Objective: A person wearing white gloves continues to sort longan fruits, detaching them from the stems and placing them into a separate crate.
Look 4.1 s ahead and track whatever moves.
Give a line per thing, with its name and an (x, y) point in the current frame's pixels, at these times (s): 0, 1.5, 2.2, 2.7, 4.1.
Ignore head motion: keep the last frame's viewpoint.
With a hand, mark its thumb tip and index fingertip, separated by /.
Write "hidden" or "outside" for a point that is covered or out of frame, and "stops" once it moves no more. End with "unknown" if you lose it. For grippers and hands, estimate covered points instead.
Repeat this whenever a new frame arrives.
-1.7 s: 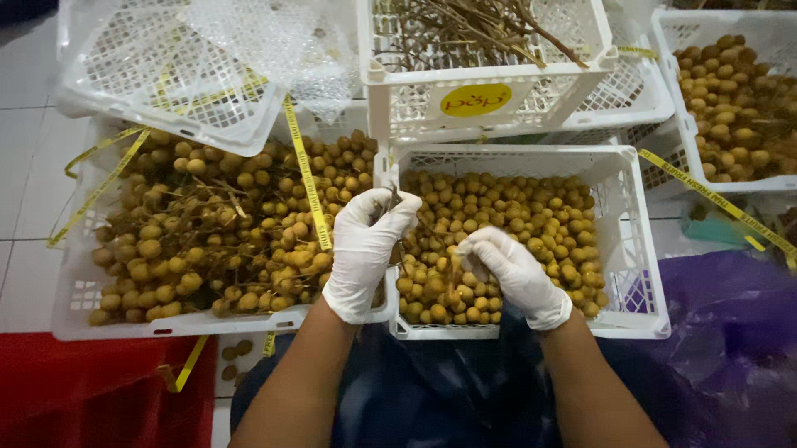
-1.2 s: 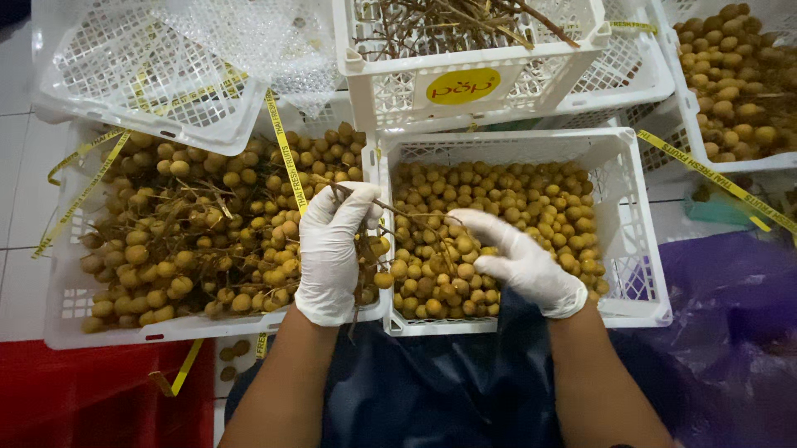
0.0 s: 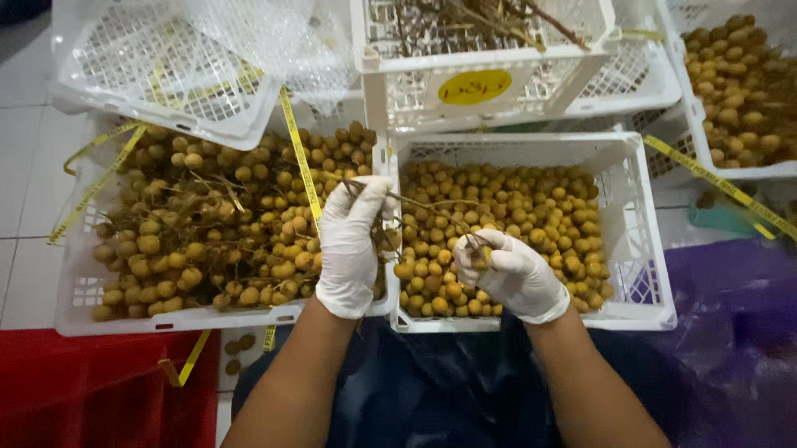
longan branch with fruit: (392, 218) (338, 243) (359, 254) (469, 246) (521, 260)
left hand: (385, 183)/(384, 183) (286, 177)/(342, 205) (323, 176)/(347, 176) (461, 260)/(476, 225) (500, 262)/(503, 251)
right hand: (496, 256)/(467, 244) (496, 6)/outside (470, 243)/(474, 225) (524, 233)/(538, 218) (606, 201)/(608, 202)

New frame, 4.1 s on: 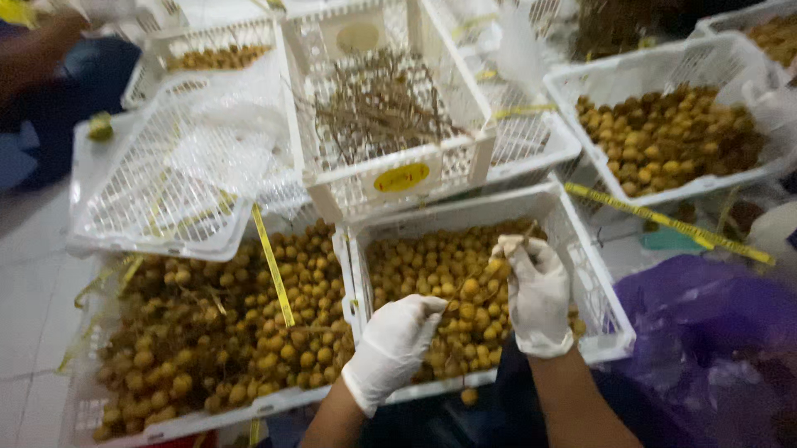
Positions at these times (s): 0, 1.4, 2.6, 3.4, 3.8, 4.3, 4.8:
longan branch with fruit: (455, 311) (402, 296) (387, 300) (361, 294) (411, 289) (392, 285) (384, 285)
small sprig of longans: hidden hidden hidden (458, 294) (463, 269) (484, 260) (475, 268)
left hand: (437, 316)/(441, 306) (400, 269)/(401, 269) (379, 270)/(383, 269) (347, 258)/(350, 257) (415, 283)/(413, 281) (390, 274)/(388, 268) (385, 265)/(378, 263)
right hand: (510, 246)/(511, 247) (463, 268)/(460, 246) (436, 304)/(416, 272) (463, 290)/(442, 276) (460, 264)/(464, 243) (487, 254)/(474, 232) (480, 265)/(474, 257)

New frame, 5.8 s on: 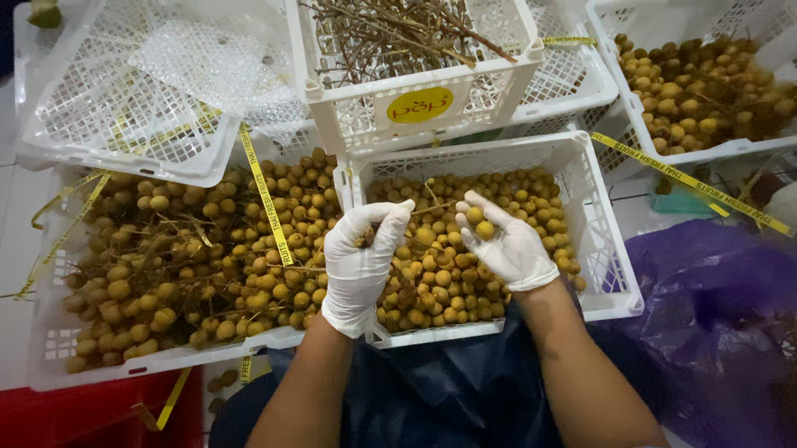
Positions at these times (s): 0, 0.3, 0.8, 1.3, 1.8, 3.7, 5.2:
longan branch with fruit: (401, 230) (406, 230) (435, 252) (434, 251) (431, 247) (363, 237) (369, 235)
small sprig of longans: (481, 223) (473, 227) (476, 234) (466, 231) (465, 231) hidden (509, 204)
left hand: (410, 208)/(404, 206) (412, 210)/(408, 210) (455, 248)/(456, 235) (457, 241)/(459, 205) (456, 243)/(459, 213) (360, 195)/(368, 192) (367, 186)/(369, 183)
right hand: (484, 212)/(470, 196) (474, 222)/(461, 199) (466, 246)/(466, 209) (471, 238)/(468, 208) (467, 227)/(462, 208) (765, 22)/outside (513, 197)/(509, 175)

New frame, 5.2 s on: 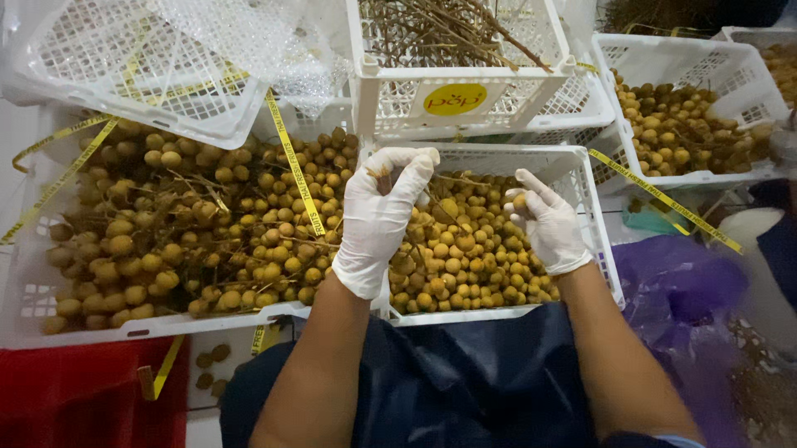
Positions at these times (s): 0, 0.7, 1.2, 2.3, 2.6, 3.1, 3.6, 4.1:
longan branch with fruit: (423, 205) (425, 207) (412, 204) (430, 212) (445, 214) (427, 219) (413, 208) (461, 230)
small sprig of longans: (519, 202) (525, 221) (532, 220) hidden hidden hidden hidden hidden
left hand: (431, 158)/(429, 156) (431, 163)/(427, 158) (412, 153)/(410, 151) (426, 167)/(433, 161) (450, 171)/(451, 163) (440, 167)/(441, 165) (405, 149)/(402, 150) (481, 204)/(484, 198)
right hand: (525, 195)/(521, 175) (532, 213)/(520, 194) (521, 219)/(524, 208) unknown

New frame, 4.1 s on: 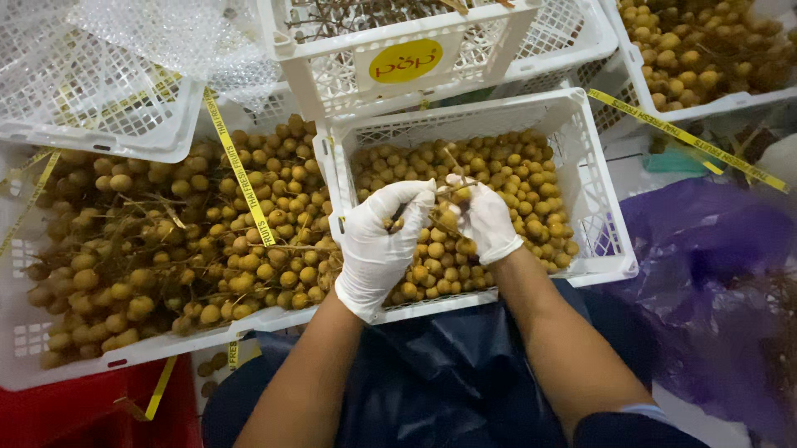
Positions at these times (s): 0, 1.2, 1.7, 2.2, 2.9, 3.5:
longan branch with fruit: (426, 212) (370, 202) (370, 201) (370, 200) (326, 196) (397, 197)
round yellow-brown longan: hidden (418, 217) (420, 219) (423, 215) (468, 189) hidden
left hand: (424, 189)/(426, 181) (348, 161)/(347, 149) (348, 161)/(349, 151) (344, 158)/(344, 146) (282, 136)/(286, 133) (381, 165)/(386, 157)
right hand: (450, 177)/(445, 178) (425, 228)/(412, 225) (420, 219)/(407, 210) (415, 215)/(416, 206) (460, 194)/(449, 174) (437, 210)/(444, 178)

